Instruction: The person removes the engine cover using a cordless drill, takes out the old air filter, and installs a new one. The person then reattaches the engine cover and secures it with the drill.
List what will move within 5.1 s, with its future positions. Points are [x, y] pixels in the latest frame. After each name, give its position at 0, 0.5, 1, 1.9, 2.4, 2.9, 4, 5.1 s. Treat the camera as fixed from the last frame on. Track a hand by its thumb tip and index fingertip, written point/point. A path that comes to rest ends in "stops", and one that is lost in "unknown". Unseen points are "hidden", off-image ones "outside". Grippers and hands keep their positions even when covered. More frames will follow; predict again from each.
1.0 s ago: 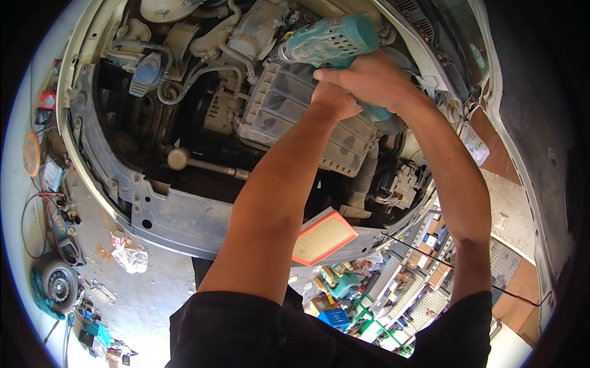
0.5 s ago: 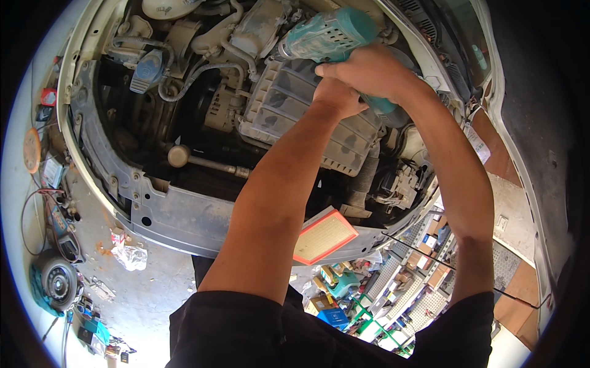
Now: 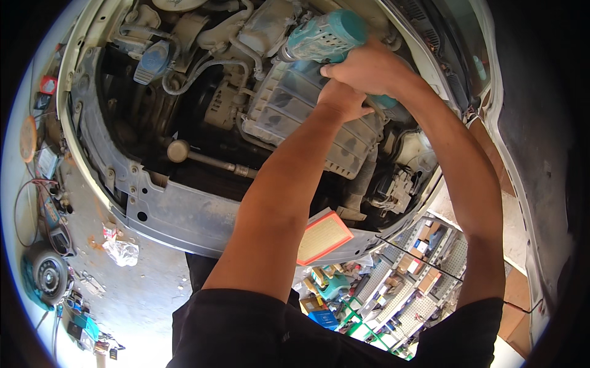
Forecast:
teal cordless drill: [332, 43] [341, 46] [322, 108] [319, 112] [316, 115] [305, 113] [400, 59] [409, 45]
left hand: [371, 113]/[358, 90] [374, 106]/[366, 81] [357, 75]/[364, 65] [358, 73]/[366, 63] [357, 73]/[365, 61] [361, 79]/[368, 60] [362, 103]/[358, 71] [364, 105]/[360, 73]
right hand: [335, 67]/[335, 59] [322, 83]/[341, 73] [308, 137]/[310, 118] [312, 141]/[313, 118] [309, 138]/[310, 124] [315, 128]/[318, 118] [385, 77]/[385, 66] [390, 51]/[394, 57]

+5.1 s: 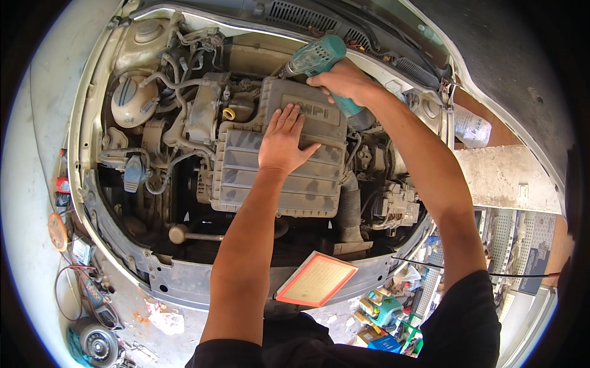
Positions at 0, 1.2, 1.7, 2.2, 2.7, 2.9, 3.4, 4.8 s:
teal cordless drill: [324, 64] [310, 61] [379, 81] [381, 92] [380, 93] [380, 93] [376, 85] [357, 310]
right hand: [309, 82]/[317, 85] [307, 79]/[322, 81] [364, 91]/[371, 95] [368, 103]/[374, 107] [367, 104]/[374, 107] [367, 103]/[374, 107] [366, 99]/[377, 107] [350, 317]/[357, 310]

